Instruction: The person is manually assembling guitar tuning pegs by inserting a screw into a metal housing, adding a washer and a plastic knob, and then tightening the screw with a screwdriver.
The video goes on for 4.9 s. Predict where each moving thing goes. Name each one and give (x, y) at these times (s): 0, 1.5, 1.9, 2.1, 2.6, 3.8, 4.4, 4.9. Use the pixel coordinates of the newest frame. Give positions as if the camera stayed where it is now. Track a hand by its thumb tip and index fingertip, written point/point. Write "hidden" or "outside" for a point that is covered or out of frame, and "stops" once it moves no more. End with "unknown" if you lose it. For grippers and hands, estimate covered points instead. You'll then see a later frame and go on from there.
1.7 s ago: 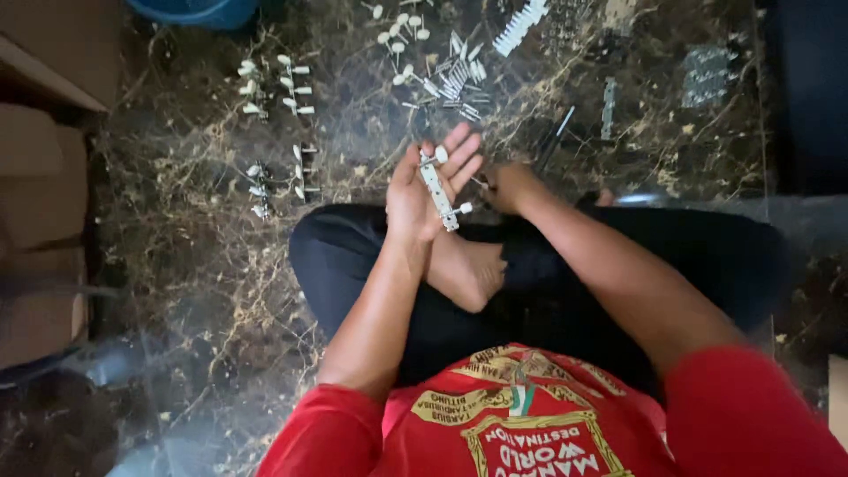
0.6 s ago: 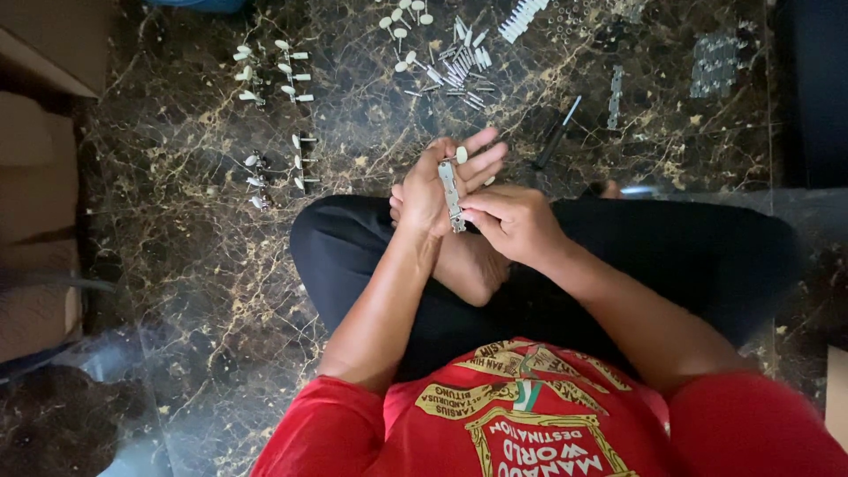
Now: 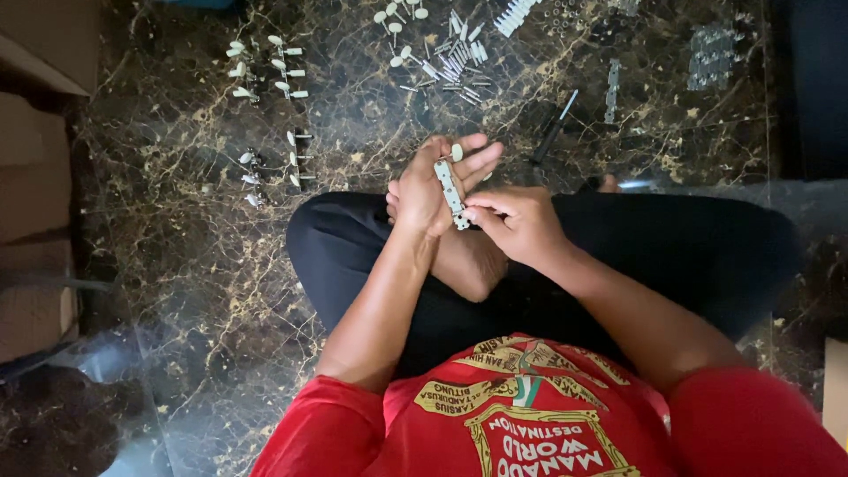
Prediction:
metal tuner plate with white knobs: (452, 193) (452, 195) (473, 209) (472, 209) (483, 219) (489, 199) (492, 198) (486, 191)
black-handled screwdriver: (554, 129) (533, 118) (520, 147) (505, 137) (490, 138) (559, 138) hidden hidden
left hand: (441, 143)/(449, 152) (436, 154)/(476, 128) (456, 173)/(486, 151) (463, 172)/(490, 153) (474, 170)/(504, 171) (493, 203)/(508, 209) (493, 203)/(505, 212) (489, 196)/(499, 210)
right hand: (469, 208)/(466, 205) (555, 139)/(558, 132) (498, 162)/(498, 153) (490, 158)/(497, 167) (488, 177)/(486, 170) (553, 164)/(539, 168) (506, 200)/(489, 158) (497, 193)/(482, 163)

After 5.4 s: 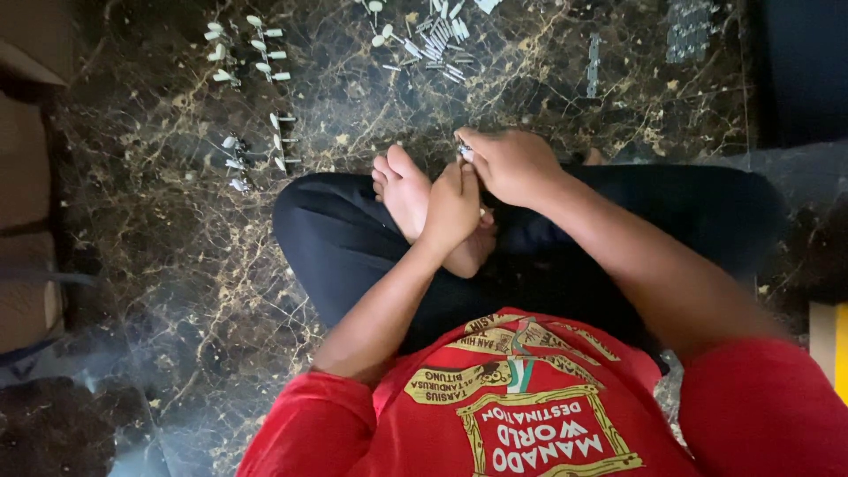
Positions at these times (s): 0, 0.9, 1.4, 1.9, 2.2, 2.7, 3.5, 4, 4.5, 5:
metal tuner plate with white knobs: (465, 162) (441, 154) (408, 86) (394, 90) (395, 71) (405, 71) stops
left hand: (467, 166)/(470, 177) (442, 143)/(456, 156) (406, 80)/(436, 81) (380, 87)/(400, 83) (388, 72)/(399, 71) (392, 73)/(402, 70) (399, 69)/(409, 63) stops
right hand: (473, 155)/(459, 132) (497, 165)/(494, 163) (510, 135)/(511, 140) (494, 124)/(508, 116) (543, 43)/(537, 48) (506, 61)/(505, 55) (462, 28)/(463, 25) (458, 33)/(465, 27) (465, 43)/(469, 39) (482, 19)/(481, 20)

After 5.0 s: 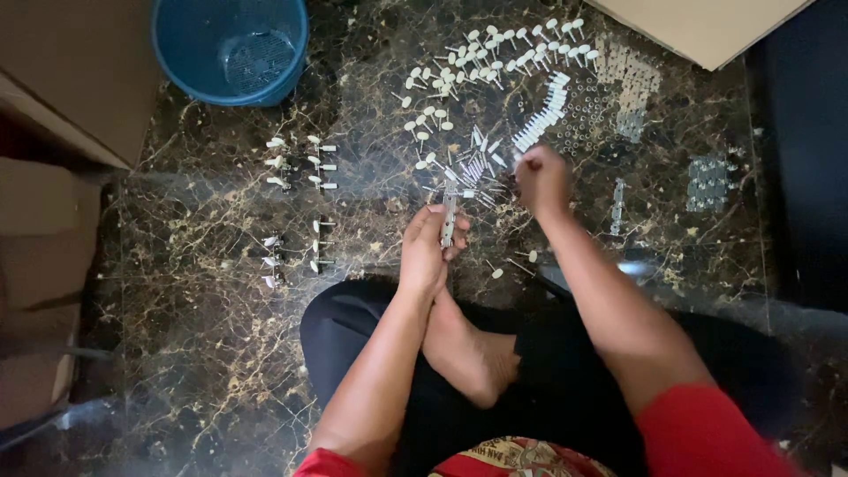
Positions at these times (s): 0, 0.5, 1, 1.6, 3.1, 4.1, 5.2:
left hand: (441, 211)/(450, 210) (447, 215)/(451, 214) (446, 216)/(457, 202) (448, 219)/(455, 204) (438, 210)/(440, 198) (460, 225)/(468, 214) (466, 228)/(474, 206)
right hand: (519, 166)/(518, 166) (469, 202)/(465, 192) (468, 201)/(469, 193) (475, 200)/(469, 200) (470, 224)/(463, 206) (480, 208)/(476, 198) (475, 213)/(474, 201)

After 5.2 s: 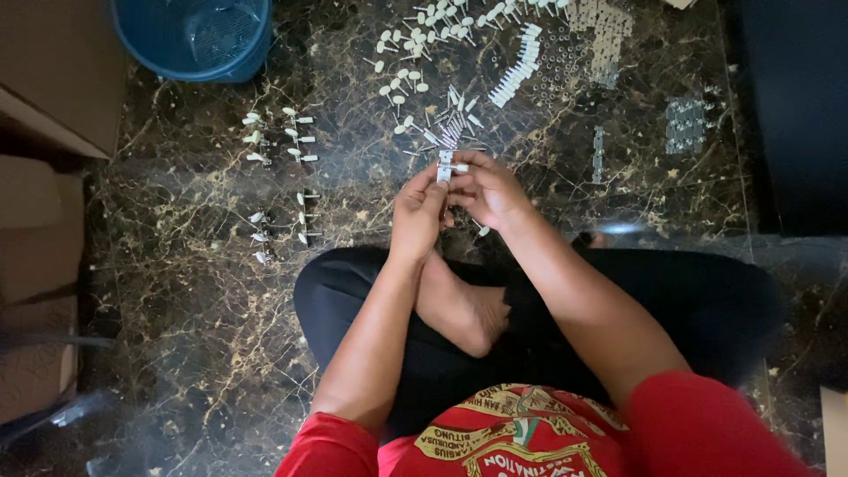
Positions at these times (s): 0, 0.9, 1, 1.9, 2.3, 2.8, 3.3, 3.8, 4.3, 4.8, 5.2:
small metal gear: hidden hidden hidden hidden hidden hidden (531, 141) (508, 129) (450, 172) stops
right hand: (454, 169)/(452, 158) (538, 134)/(532, 133) (559, 113)/(557, 112) (534, 140)/(529, 144) (534, 142)/(526, 142) (524, 150)/(523, 144) (535, 145)/(531, 137) (511, 137)/(500, 128) (461, 177)/(455, 177) (451, 174)/(454, 184) (461, 171)/(457, 181)

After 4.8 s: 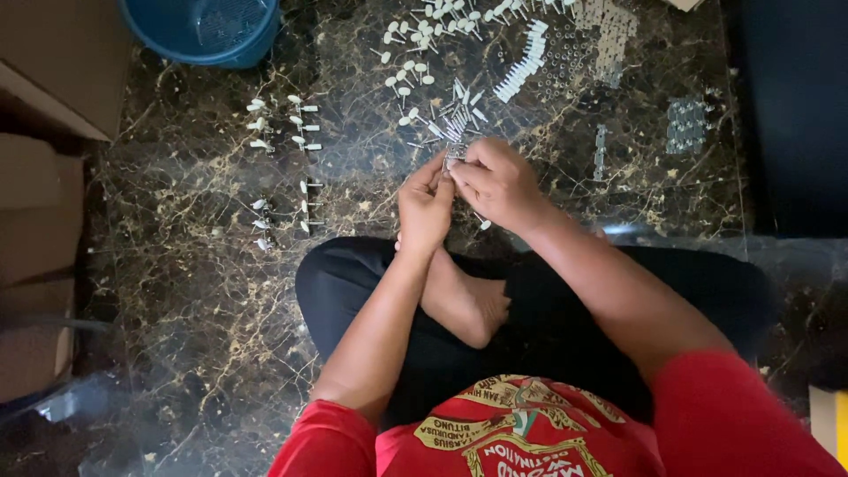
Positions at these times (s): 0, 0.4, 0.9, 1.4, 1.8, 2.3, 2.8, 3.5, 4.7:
left hand: (443, 179)/(445, 153) (443, 180)/(443, 155) (446, 174)/(448, 149) (448, 171)/(449, 148) (446, 171)/(448, 151) (440, 173)/(428, 150) (441, 173)/(441, 155) (441, 172)/(437, 148) (444, 175)/(443, 157)
right hand: (457, 161)/(459, 172) (467, 158)/(463, 168) (464, 158)/(463, 155) (460, 166)/(468, 146) (453, 167)/(457, 144) (450, 163)/(455, 153) (450, 169)/(456, 157) (458, 167)/(461, 159) (467, 163)/(464, 153)

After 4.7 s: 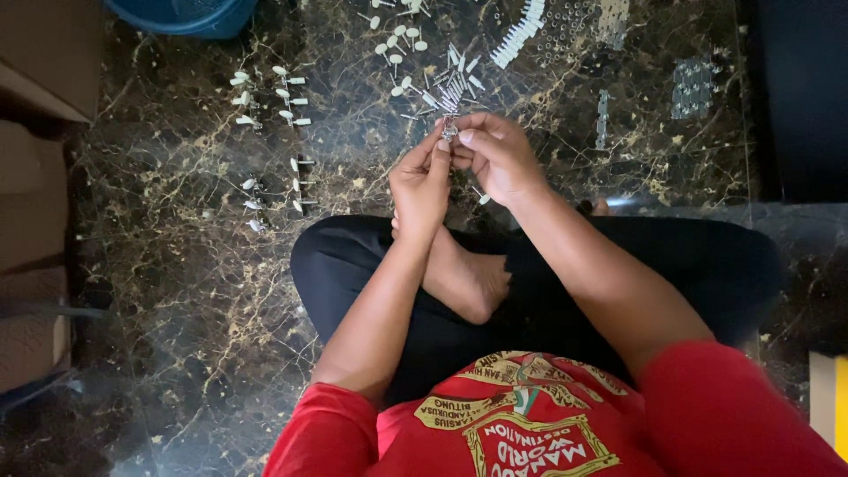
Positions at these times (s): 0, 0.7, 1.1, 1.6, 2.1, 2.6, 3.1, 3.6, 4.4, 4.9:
right hand: (462, 135)/(459, 124) (454, 135)/(457, 124) (458, 128)/(447, 125) (463, 126)/(454, 130) (597, 65)/(592, 60) (527, 110)/(525, 102) (521, 97)/(518, 91) (469, 123)/(458, 112) (450, 136)/(448, 137) (447, 134)/(449, 133)

